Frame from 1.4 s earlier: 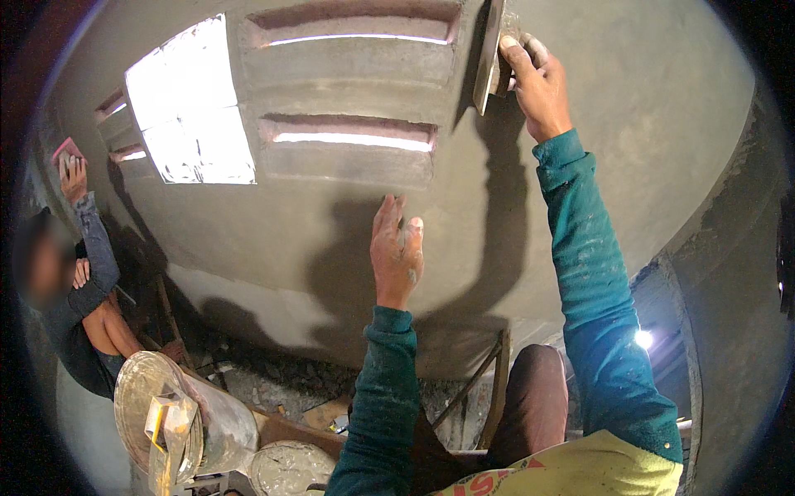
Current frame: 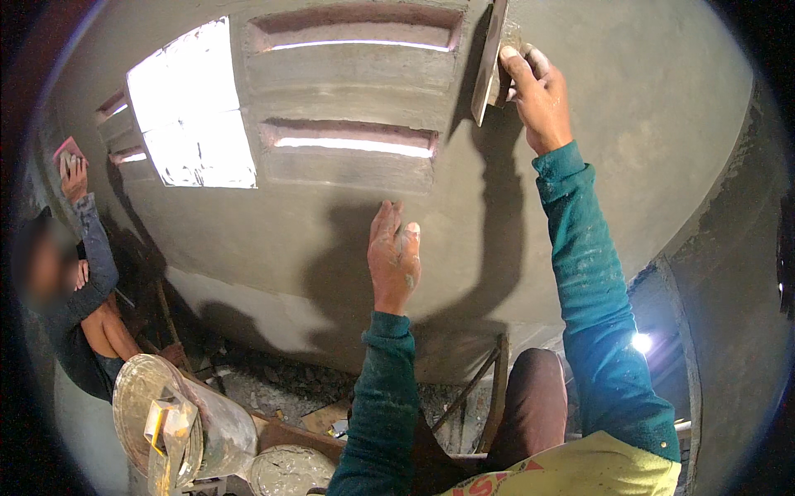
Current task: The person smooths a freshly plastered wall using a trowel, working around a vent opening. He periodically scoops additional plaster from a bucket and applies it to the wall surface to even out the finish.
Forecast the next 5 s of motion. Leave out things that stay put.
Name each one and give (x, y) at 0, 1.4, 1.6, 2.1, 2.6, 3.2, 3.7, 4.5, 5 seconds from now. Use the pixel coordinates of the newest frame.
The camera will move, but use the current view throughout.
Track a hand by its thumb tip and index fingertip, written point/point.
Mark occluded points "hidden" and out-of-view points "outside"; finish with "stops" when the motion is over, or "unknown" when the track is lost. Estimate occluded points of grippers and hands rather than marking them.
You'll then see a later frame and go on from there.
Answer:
steel plastering trowel with wooden handle: (496, 60) (474, 146) (478, 140) (494, 66) (490, 76) (478, 100) (470, 129) (463, 169) (461, 173)
right hand: (504, 54)/(512, 50) (480, 144)/(479, 137) (488, 135)/(499, 122) (508, 57)/(501, 51) (508, 57)/(521, 49) (495, 81)/(512, 71) (479, 121)/(480, 115) (466, 172)/(479, 160) (466, 174)/(476, 159)

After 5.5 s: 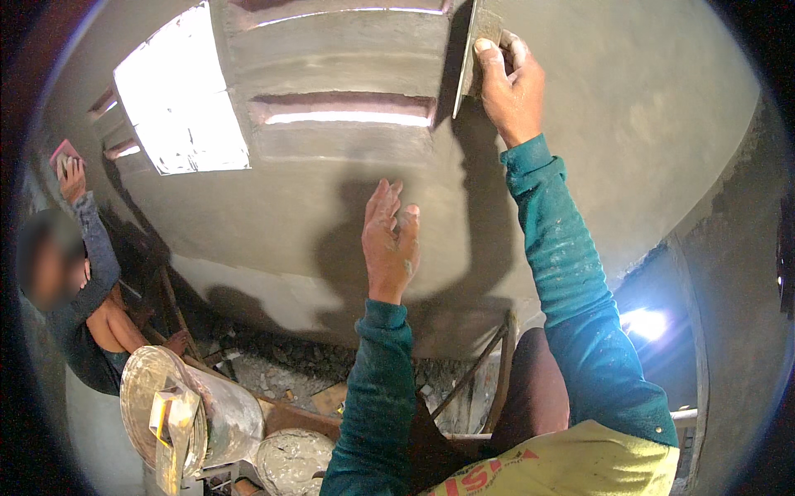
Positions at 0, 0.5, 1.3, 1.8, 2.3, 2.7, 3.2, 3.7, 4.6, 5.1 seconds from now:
steel plastering trowel with wooden handle: (473, 53) (467, 113) (475, 73) (468, 110) (461, 141) (458, 157) (470, 132) (462, 143) (482, 50) (480, 48)
right hand: (484, 44)/(495, 35) (475, 107)/(485, 93) (492, 52)/(509, 43) (480, 100)/(493, 86) (468, 142)/(477, 125) (465, 156)/(476, 140) (471, 133)/(483, 117) (464, 158)/(472, 142) (479, 55)/(493, 49) (480, 55)/(489, 52)

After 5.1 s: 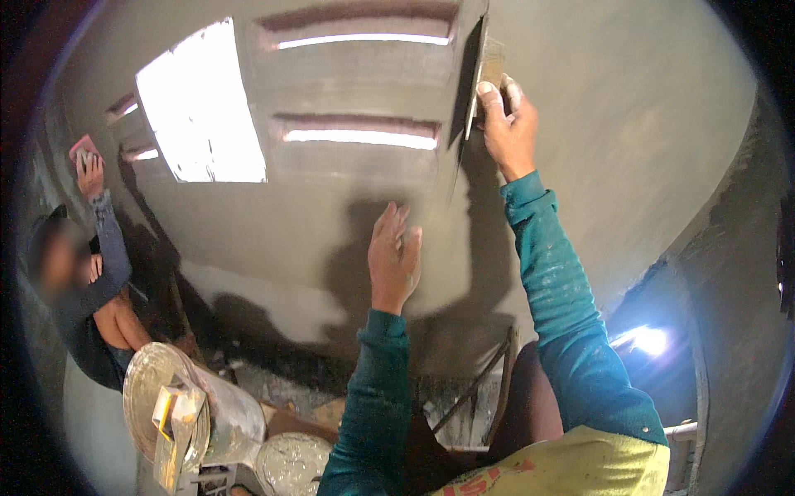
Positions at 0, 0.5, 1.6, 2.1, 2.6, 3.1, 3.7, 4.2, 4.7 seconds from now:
steel plastering trowel with wooden handle: (482, 77) (470, 147) (499, 158) (490, 98) (495, 55) (481, 94) (455, 221) (444, 225) (439, 214)
left hand: (415, 234)/(401, 213) (414, 236)/(403, 217) (402, 230)/(392, 213) (403, 228)/(390, 213) (403, 228)/(392, 214) (403, 230)/(395, 218) (404, 230)/(394, 219) (349, 227)/(344, 216) (347, 226)/(345, 221)
right hand: (481, 84)/(491, 80) (471, 161)/(484, 148) (506, 163)/(506, 152) (493, 112)/(495, 103) (499, 64)/(496, 65) (480, 102)/(490, 96) (456, 232)/(459, 220) (464, 238)/(469, 219) (461, 217)/(461, 197)

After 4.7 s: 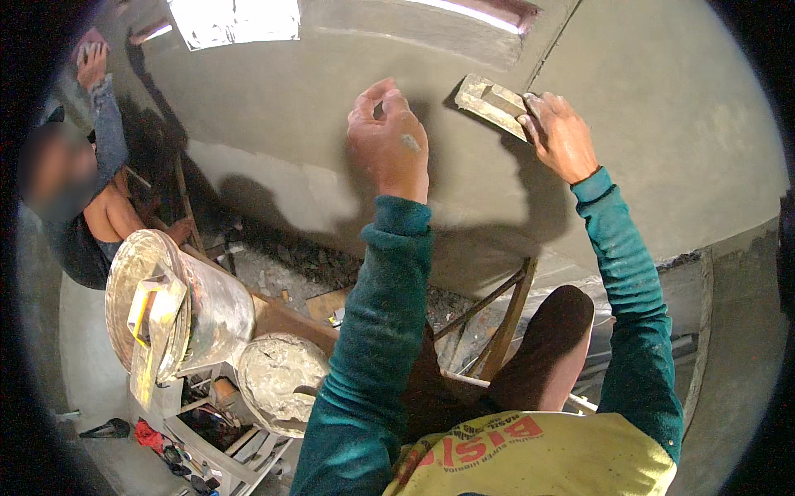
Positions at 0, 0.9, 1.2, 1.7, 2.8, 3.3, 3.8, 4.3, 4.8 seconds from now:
steel plastering trowel with wooden handle: (501, 108) (463, 91) (512, 109) (439, 87) (331, 63) (323, 59) (326, 59) (343, 60) (345, 70)
left hand: (391, 92)/(389, 86) (393, 96)/(396, 90) (393, 93)/(389, 87) (381, 91)/(377, 85) (349, 105)/(336, 110) (351, 104)/(339, 107) (348, 103)/(336, 107) stops
right hand: (525, 118)/(529, 97) (492, 97)/(505, 88) (534, 116)/(540, 98) (458, 89)/(470, 75) (339, 62)/(352, 49) (330, 57)/(344, 47) (335, 59)/(351, 49) (353, 60)/(369, 48) (360, 73)/(370, 54)

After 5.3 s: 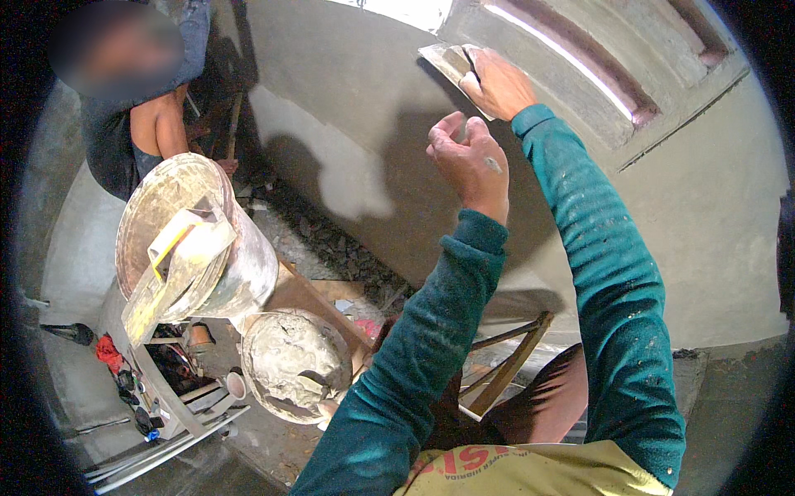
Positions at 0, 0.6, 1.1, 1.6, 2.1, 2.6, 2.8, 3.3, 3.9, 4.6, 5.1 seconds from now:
steel plastering trowel with wooden handle: (458, 74) (456, 72) (462, 77) (471, 83) (480, 91) (495, 100) (502, 105) (514, 116) (489, 95) (499, 105) (508, 110)
right hand: (465, 77)/(470, 51) (458, 68)/(466, 53) (465, 70)/(480, 67) (478, 79)/(491, 72) (486, 86)/(499, 81) (503, 98)/(516, 91) (510, 103)/(522, 94) (520, 114)/(532, 105) (493, 91)/(508, 87) (506, 100)/(519, 96) (516, 106)/(529, 100)

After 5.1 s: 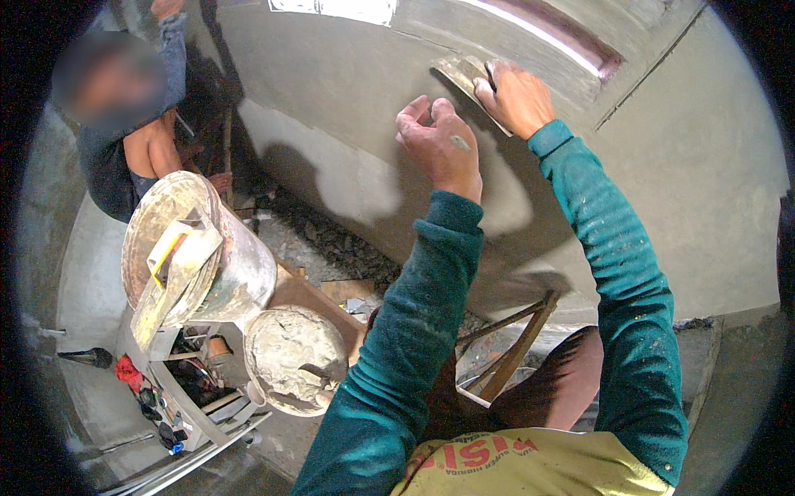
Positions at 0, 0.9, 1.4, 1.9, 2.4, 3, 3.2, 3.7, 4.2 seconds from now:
steel plastering trowel with wooden handle: (472, 87) (499, 103) (513, 113) (531, 123) (548, 137) (552, 149) (491, 109) (473, 88) (494, 101)
left hand: (440, 105)/(423, 101) (444, 103)/(428, 100) (441, 102)/(432, 98) (454, 104)/(440, 99) (461, 107)/(449, 100) (464, 105)/(449, 100) (460, 103)/(447, 98) (447, 103)/(433, 98) (452, 103)/(439, 99)
right hand: (478, 82)/(493, 74) (506, 98)/(520, 90) (522, 108)/(535, 100) (540, 121)/(553, 111) (555, 135)/(566, 123) (559, 148)/(569, 133) (498, 107)/(513, 98) (478, 87)/(495, 79) (500, 98)/(515, 90)

